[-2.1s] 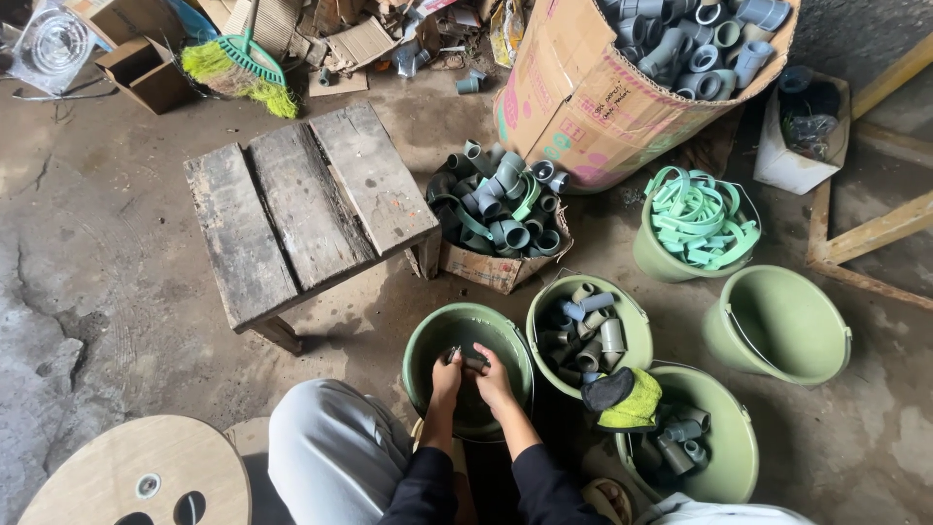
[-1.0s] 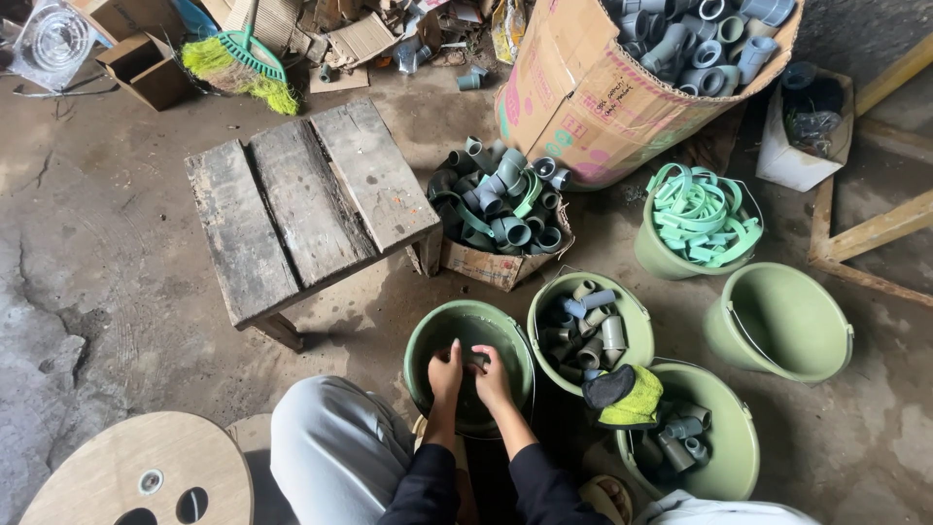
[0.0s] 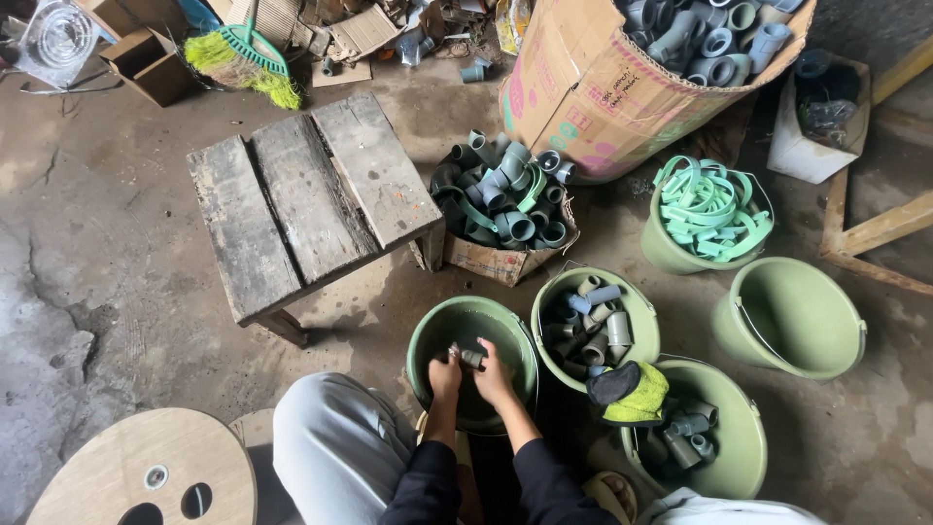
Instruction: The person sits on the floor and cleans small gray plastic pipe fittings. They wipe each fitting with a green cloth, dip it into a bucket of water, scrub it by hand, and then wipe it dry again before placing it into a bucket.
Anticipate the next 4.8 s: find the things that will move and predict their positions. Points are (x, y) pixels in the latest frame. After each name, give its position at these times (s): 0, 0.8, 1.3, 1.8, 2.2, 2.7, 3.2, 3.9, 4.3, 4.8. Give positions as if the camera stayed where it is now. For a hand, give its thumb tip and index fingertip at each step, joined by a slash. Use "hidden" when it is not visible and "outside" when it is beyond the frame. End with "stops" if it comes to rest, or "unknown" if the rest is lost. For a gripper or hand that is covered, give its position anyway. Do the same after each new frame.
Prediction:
gray plastic pipe fitting: (469, 357) (472, 349) (473, 350) (461, 335) (458, 338) (460, 337) (461, 321) (476, 337) (478, 325) (486, 322)
left hand: (456, 343)/(454, 352) (463, 342)/(453, 351) (461, 331)/(454, 347) (465, 339)/(462, 334) (471, 342)/(461, 336) (474, 342)/(452, 324) (481, 326)/(454, 297) (472, 342)/(468, 326) (477, 333)/(466, 306) (490, 334)/(478, 306)
right hand: (469, 366)/(478, 338) (470, 358)/(477, 339) (472, 355)/(470, 334) (482, 351)/(487, 353) (476, 319)/(469, 325) (495, 345)/(484, 350) (466, 333)/(467, 325) (479, 342)/(477, 337) (477, 346)/(471, 339) (497, 342)/(483, 337)

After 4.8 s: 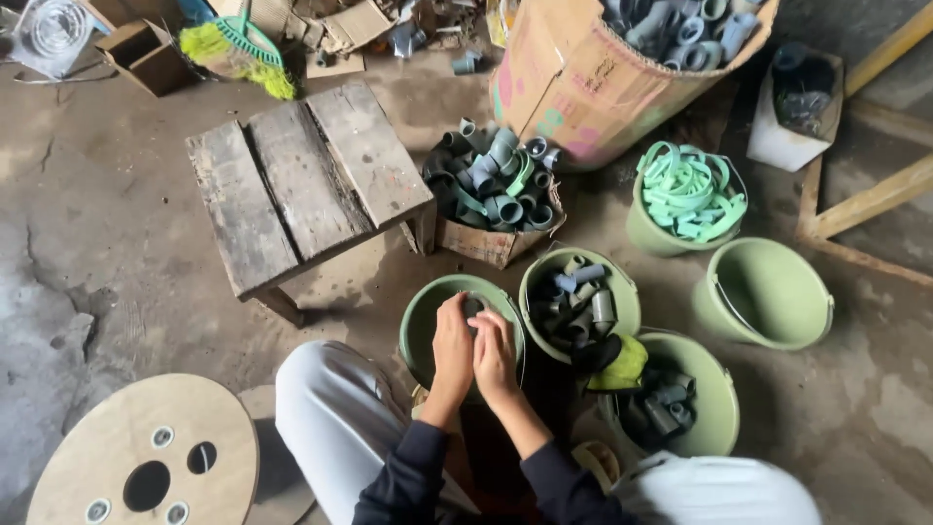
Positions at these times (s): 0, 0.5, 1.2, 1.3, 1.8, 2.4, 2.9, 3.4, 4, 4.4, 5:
gray plastic pipe fitting: (472, 308) (470, 329) (600, 341) (610, 341) (582, 330) (549, 374) (552, 388) (538, 367) (556, 361) (537, 336) (533, 332)
lime green and black cloth: (612, 363) (612, 363) (640, 356) (648, 355) (642, 341) (578, 376) (595, 398) (588, 413) (622, 376) (589, 398) (581, 415)
left hand: (476, 320)/(464, 293) (460, 331)/(453, 316) (614, 360)/(598, 326) (632, 358)/(607, 323) (591, 327)/(580, 307) (536, 356)/(554, 353) (536, 376)/(582, 349) (525, 348)/(548, 336) (524, 328)/(557, 330) (509, 299)/(536, 307) (514, 309)/(521, 300)
right hand: (482, 327)/(469, 322) (479, 329)/(477, 323) (600, 356)/(648, 346) (611, 360)/(651, 345) (606, 341)/(621, 320) (576, 365)/(585, 343) (589, 372)/(591, 348) (549, 374)/(562, 347) (581, 335)/(592, 302) (555, 365)/(570, 326) (544, 385)/(535, 363)

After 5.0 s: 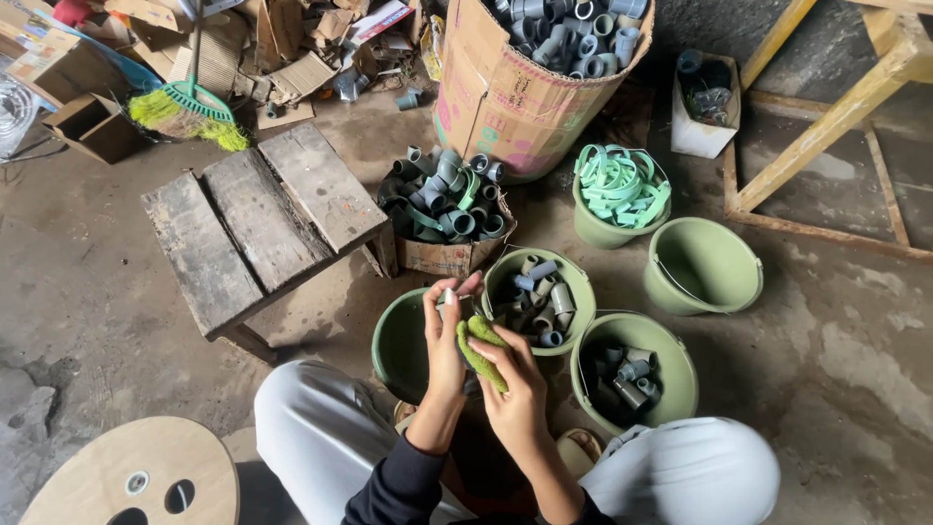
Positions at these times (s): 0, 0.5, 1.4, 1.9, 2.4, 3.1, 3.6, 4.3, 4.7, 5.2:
gray plastic pipe fitting: (469, 315) (466, 319) (482, 332) (484, 347) (487, 352) (485, 353) (494, 349) (487, 330) (504, 341) (490, 348)
lime green and black cloth: (483, 351) (488, 352) (500, 345) (511, 352) (511, 376) (513, 370) (516, 362) (504, 361) (499, 403) (522, 348)
left hand: (449, 297)/(456, 290) (447, 301)/(463, 293) (469, 307)/(495, 304) (464, 306)/(493, 289) (467, 310)/(515, 307) (459, 313)/(516, 303) (474, 321)/(507, 309) (468, 306)/(491, 311) (476, 314)/(499, 303) (484, 319)/(485, 312)
right hand: (484, 360)/(471, 340) (481, 359)/(482, 335) (493, 341)/(501, 321) (500, 353)/(512, 334) (510, 352)/(515, 328) (502, 352)/(508, 320) (509, 339)/(513, 328) (494, 351)/(497, 351) (518, 354)/(531, 337) (509, 335)/(504, 331)

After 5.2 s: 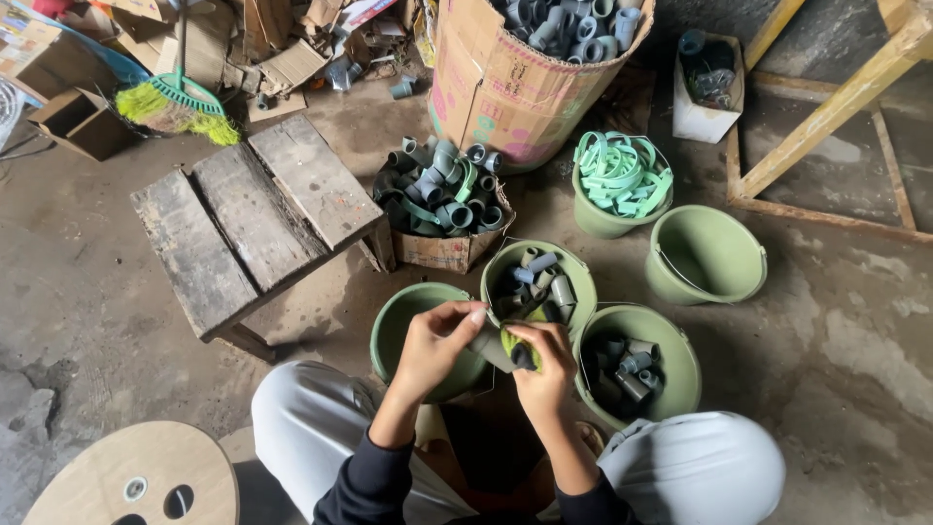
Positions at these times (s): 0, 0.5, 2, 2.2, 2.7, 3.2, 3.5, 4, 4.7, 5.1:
gray plastic pipe fitting: (491, 344) (508, 357) (492, 317) (483, 323) (480, 365) (503, 364) (486, 344) (484, 322) (491, 334) (509, 330)
lime green and black cloth: (523, 344) (501, 404) (550, 353) (535, 363) (534, 381) (522, 382) (530, 372) (501, 369) (499, 390) (528, 375)
left hand: (485, 315)/(485, 307) (486, 351)/(509, 323) (459, 317)/(456, 290) (446, 310)/(465, 292) (503, 335)/(506, 339) (529, 376)/(532, 363) (503, 307)/(507, 282) (464, 307)/(454, 298) (476, 321)/(468, 320) (488, 337)/(487, 346)
right hand: (511, 331)/(505, 327) (517, 356)/(516, 332) (551, 351)/(572, 303) (537, 377)/(549, 314) (536, 396)/(525, 364) (525, 375)/(538, 296) (538, 334)/(541, 322) (511, 353)/(499, 343) (496, 357)/(528, 301) (517, 349)/(541, 297)

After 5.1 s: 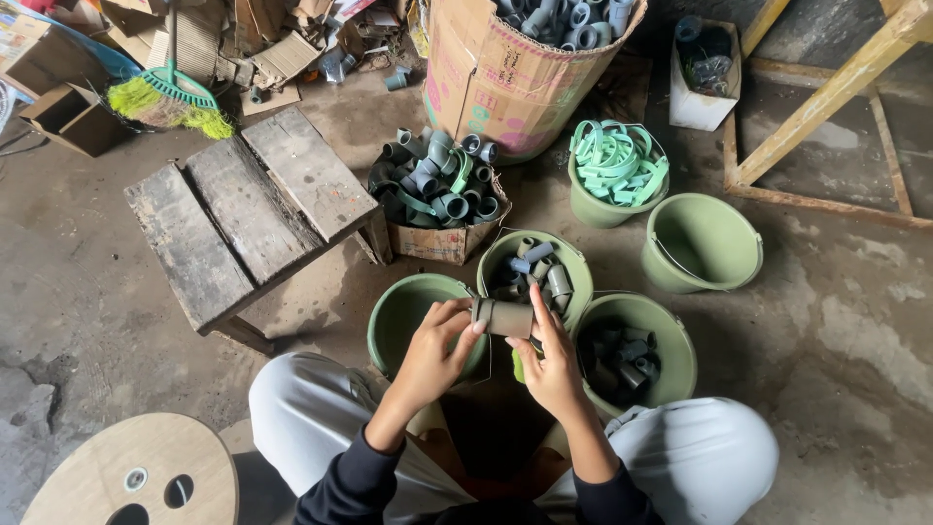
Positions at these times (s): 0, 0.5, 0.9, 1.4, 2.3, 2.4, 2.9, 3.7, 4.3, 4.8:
gray plastic pipe fitting: (503, 318) (495, 333) (493, 341) (499, 346) (496, 347) (497, 345) (518, 337) (506, 335) (493, 342) (490, 338)
lime green and black cloth: (522, 362) (509, 375) (519, 375) (515, 382) (519, 386) (520, 385) (462, 321) (482, 329) (491, 342) (504, 367)
left hand: (482, 325)/(482, 334) (474, 339)/(469, 350) (475, 347)/(464, 351) (475, 353)/(477, 357) (477, 366)/(497, 357) (477, 365)/(481, 357) (355, 278)/(368, 278) (472, 334)/(474, 317) (460, 316)/(466, 309) (459, 311)/(463, 304)
right hand: (511, 337)/(534, 285) (498, 353)/(510, 303) (497, 358)/(503, 325) (505, 361)/(511, 327) (504, 364)/(510, 334) (501, 363)/(511, 330) (516, 354)/(535, 325) (510, 350)/(524, 318) (485, 365)/(515, 334) (479, 366)/(517, 321)

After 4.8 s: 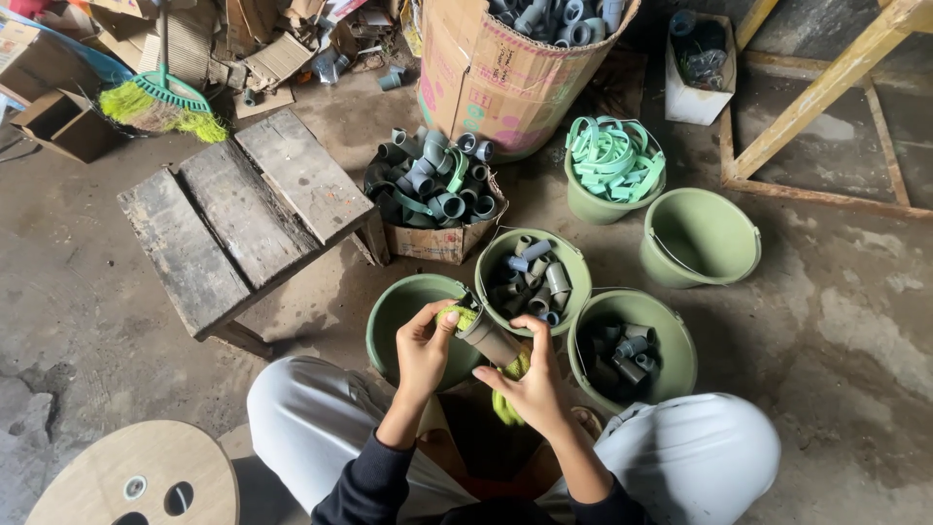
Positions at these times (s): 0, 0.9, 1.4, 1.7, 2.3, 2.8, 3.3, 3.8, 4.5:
gray plastic pipe fitting: (487, 338) (489, 357) (493, 352) (492, 349) (505, 354) (490, 342) (461, 314) (467, 311) (500, 333)
lime green and black cloth: (501, 367) (500, 400) (501, 388) (510, 395) (517, 393) (503, 390) (496, 366) (581, 354) (533, 335)
left hand: (455, 312)/(459, 304) (462, 320)/(466, 311) (462, 321)/(466, 312) (464, 319)/(465, 312) (464, 315)/(426, 288) (484, 337)/(494, 349) (441, 298)/(439, 334) (457, 295)/(460, 276) (492, 320)/(480, 290)
right hand: (476, 366)/(515, 320) (509, 345)/(478, 374) (505, 352)/(488, 372) (507, 362)/(504, 332) (526, 339)/(489, 366) (493, 364)/(487, 338) (487, 376)/(498, 356) (618, 357)/(599, 320) (533, 323)/(560, 302)

